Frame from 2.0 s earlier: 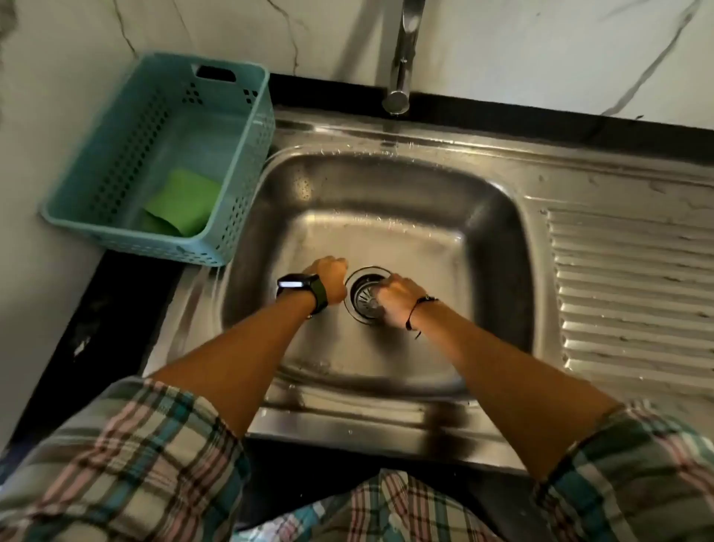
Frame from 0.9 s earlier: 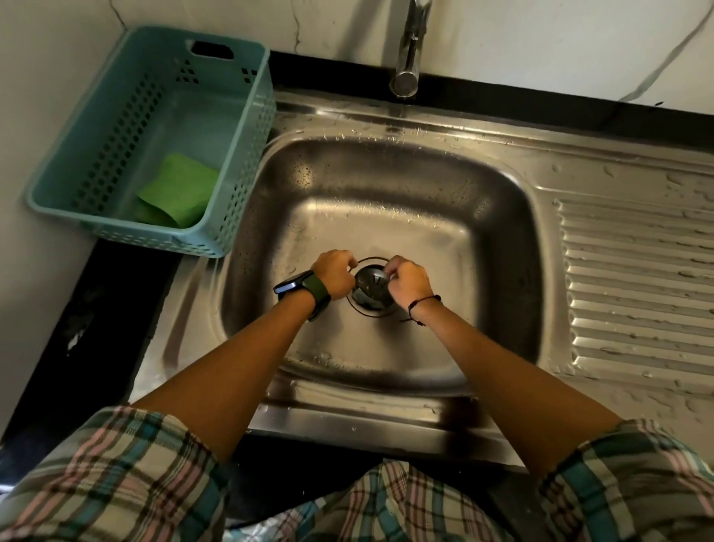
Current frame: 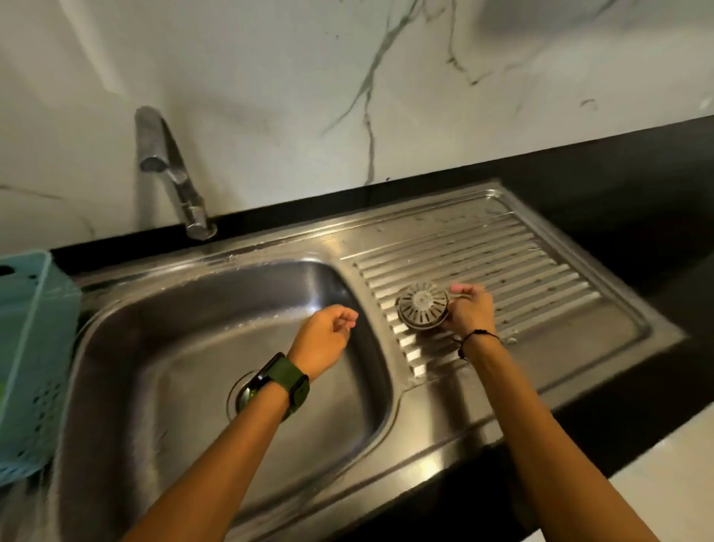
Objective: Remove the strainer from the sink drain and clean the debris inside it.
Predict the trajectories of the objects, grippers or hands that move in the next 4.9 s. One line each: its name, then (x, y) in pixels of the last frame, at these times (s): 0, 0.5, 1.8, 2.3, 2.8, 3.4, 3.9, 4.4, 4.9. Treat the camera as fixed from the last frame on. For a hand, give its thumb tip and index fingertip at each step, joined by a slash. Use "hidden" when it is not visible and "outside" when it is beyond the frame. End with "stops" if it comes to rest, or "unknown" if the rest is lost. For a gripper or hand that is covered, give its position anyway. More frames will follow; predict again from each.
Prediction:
bunch of green leaves and scraps: (254, 398) (254, 398) (241, 413) (225, 370) (188, 394) (189, 407) (205, 384) (190, 399) (200, 397)
left hand: (343, 327)/(357, 316) (378, 321)/(392, 310) (169, 429)/(181, 408) (207, 380)/(216, 386) (195, 402)/(190, 389) (197, 409)/(190, 400) (216, 387)/(224, 380) (199, 406)/(200, 393) (213, 400)/(213, 386)
right hand: (445, 304)/(450, 290) (457, 310)/(452, 298) (244, 424)/(257, 410) (240, 366)/(241, 368) (251, 369)/(239, 375) (261, 403)/(258, 404) (221, 381)/(217, 381) (262, 426)/(259, 417) (232, 375)/(226, 372)

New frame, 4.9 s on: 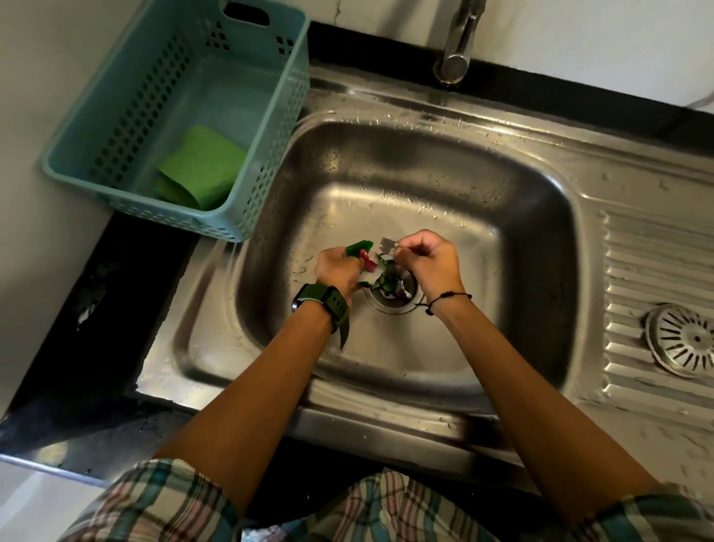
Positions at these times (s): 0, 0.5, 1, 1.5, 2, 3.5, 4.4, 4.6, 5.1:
bunch of green leaves and scraps: (365, 256) (371, 248) (349, 257) (366, 258) (365, 238) (355, 251) (351, 256) (358, 255) (367, 246)
left hand: (370, 265)/(374, 251) (375, 250)/(380, 244) (351, 262)/(354, 252) (368, 264)/(368, 253) (367, 248)/(371, 232) (353, 258)/(360, 247) (347, 260)/(354, 251) (356, 259)/(362, 252) (369, 259)/(379, 245)
right hand: (396, 253)/(397, 248) (394, 255)/(376, 253) (394, 288)/(401, 277) (390, 252)/(390, 248) (393, 234)/(390, 230) (401, 255)/(392, 258) (386, 267)/(381, 272) (381, 242)/(377, 240) (382, 254)/(378, 238)

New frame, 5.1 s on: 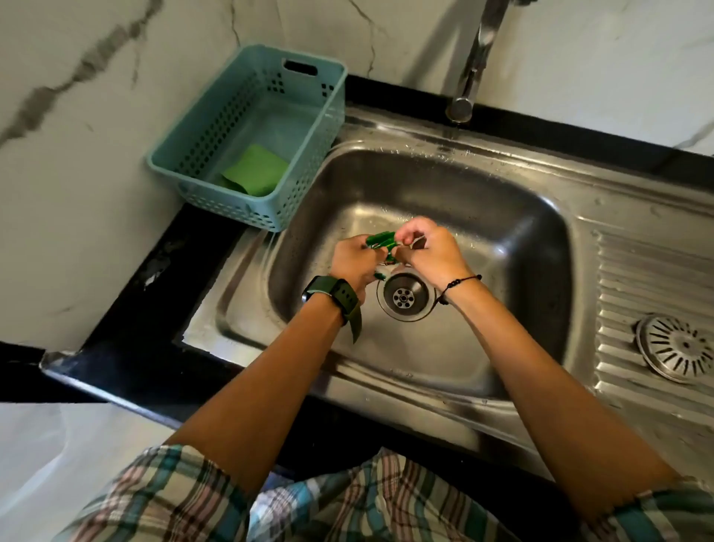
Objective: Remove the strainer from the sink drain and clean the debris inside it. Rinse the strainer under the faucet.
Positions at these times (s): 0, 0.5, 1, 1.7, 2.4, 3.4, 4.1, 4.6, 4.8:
round metal sink strainer: (675, 346) (675, 346) (675, 346) (675, 346) (675, 346) (675, 346) (652, 332) (585, 266) (490, 200)
bunch of green leaves and scraps: (383, 245) (131, 389) outside (193, 537) hidden hidden hidden hidden hidden
left hand: (384, 255)/(393, 245) (148, 395)/(132, 382) outside outside/(192, 539) outside (382, 333)/(408, 336) (621, 304)/(640, 306) (550, 256)/(553, 262) (489, 192)/(488, 197)
right hand: (395, 252)/(392, 237) (147, 386)/(121, 375) outside (208, 525)/(195, 530) (206, 513)/(189, 530) (454, 348)/(428, 330) (631, 347)/(665, 324) (560, 273)/(588, 257) (492, 205)/(503, 176)

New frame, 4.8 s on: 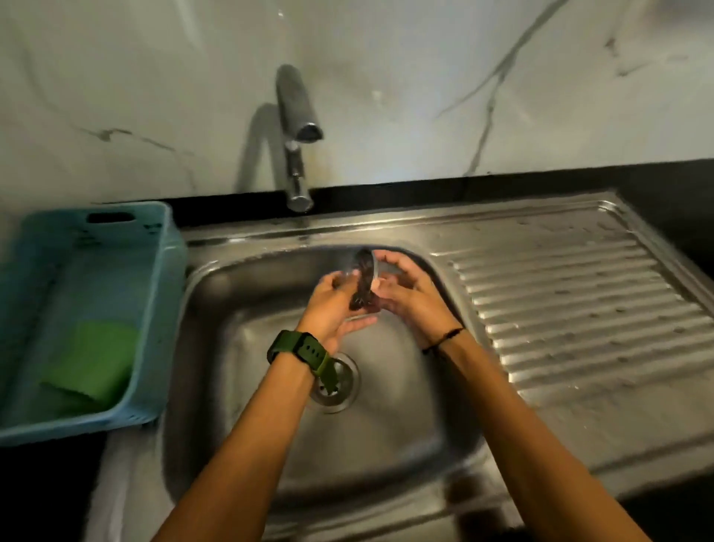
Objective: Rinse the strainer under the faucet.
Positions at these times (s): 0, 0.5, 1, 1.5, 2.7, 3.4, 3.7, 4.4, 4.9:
round metal sink strainer: (365, 279) (290, 266) (314, 260) (303, 275) (317, 290) (304, 281) (307, 294) (314, 302) (323, 302)
left hand: (360, 275)/(362, 276) (284, 279)/(284, 267) (311, 271)/(311, 257) (300, 277)/(313, 272) (304, 292)/(308, 284) (287, 287)/(298, 284) (298, 296)/(296, 280) (301, 279)/(315, 281) (319, 296)/(320, 277)
right hand: (369, 288)/(366, 261) (292, 172)/(300, 173) (288, 179)/(288, 180) (317, 275)/(306, 268) (309, 260)/(300, 260) (311, 281)/(313, 262) (323, 299)/(299, 287) (309, 267)/(293, 267) (313, 263)/(298, 264)

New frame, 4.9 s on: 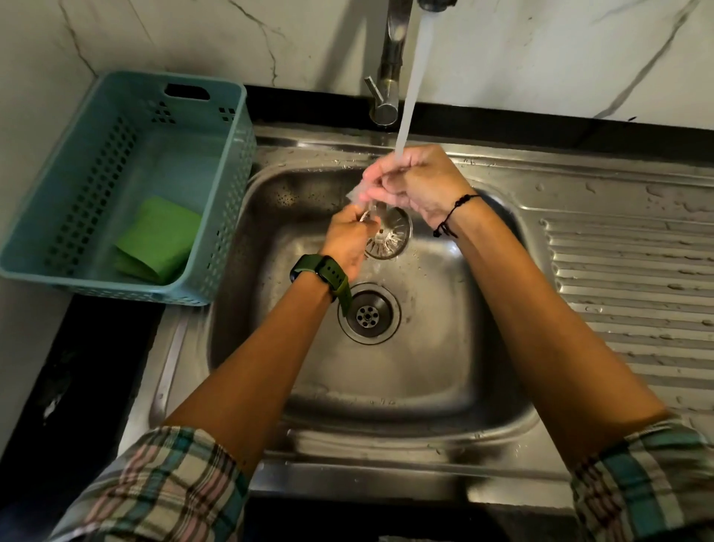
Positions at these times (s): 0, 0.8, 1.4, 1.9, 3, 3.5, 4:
round metal sink strainer: (385, 231) (372, 228) (370, 224) (336, 276) (366, 314) stops
left hand: (380, 224)/(385, 205) (362, 239)/(372, 223) (359, 234)/(360, 216) (329, 264)/(333, 257) (333, 281)/(339, 279) (353, 268)/(361, 262) (345, 241)/(362, 240)
right hand: (383, 185)/(367, 182) (382, 175)/(361, 181) (380, 177)/(361, 177) (381, 231)/(363, 235) (387, 299)/(383, 289) (388, 242)/(365, 252) (396, 226)/(374, 232)

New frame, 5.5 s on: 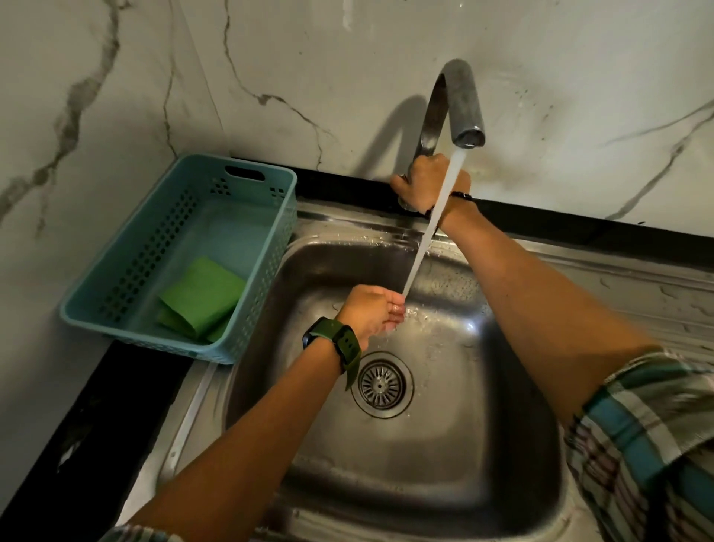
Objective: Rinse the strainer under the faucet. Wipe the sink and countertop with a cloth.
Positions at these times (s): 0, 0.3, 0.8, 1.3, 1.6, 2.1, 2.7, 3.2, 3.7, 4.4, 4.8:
green cloth: (201, 298) (201, 298) (201, 298) (189, 285) (182, 276) (197, 301) (312, 484) (230, 522) (202, 488) (182, 507) (193, 464)
left hand: (387, 308)/(404, 306) (372, 333)/(380, 333) (315, 391)/(313, 344) (241, 438)/(250, 394) (228, 468)/(241, 428) (172, 396)/(229, 355) (272, 462)/(243, 407) (178, 487)/(194, 453) (132, 535)/(118, 485) (136, 538)/(132, 465) (130, 537)/(129, 470)
right hand: (395, 172)/(415, 188) (408, 190)/(415, 214) (327, 310)/(309, 307) (196, 305)/(183, 294) (179, 254)/(174, 245) (269, 281)/(248, 259) (308, 499)/(295, 448) outside/(253, 523) outside/(143, 518) outside/(151, 536) (173, 518)/(148, 471)

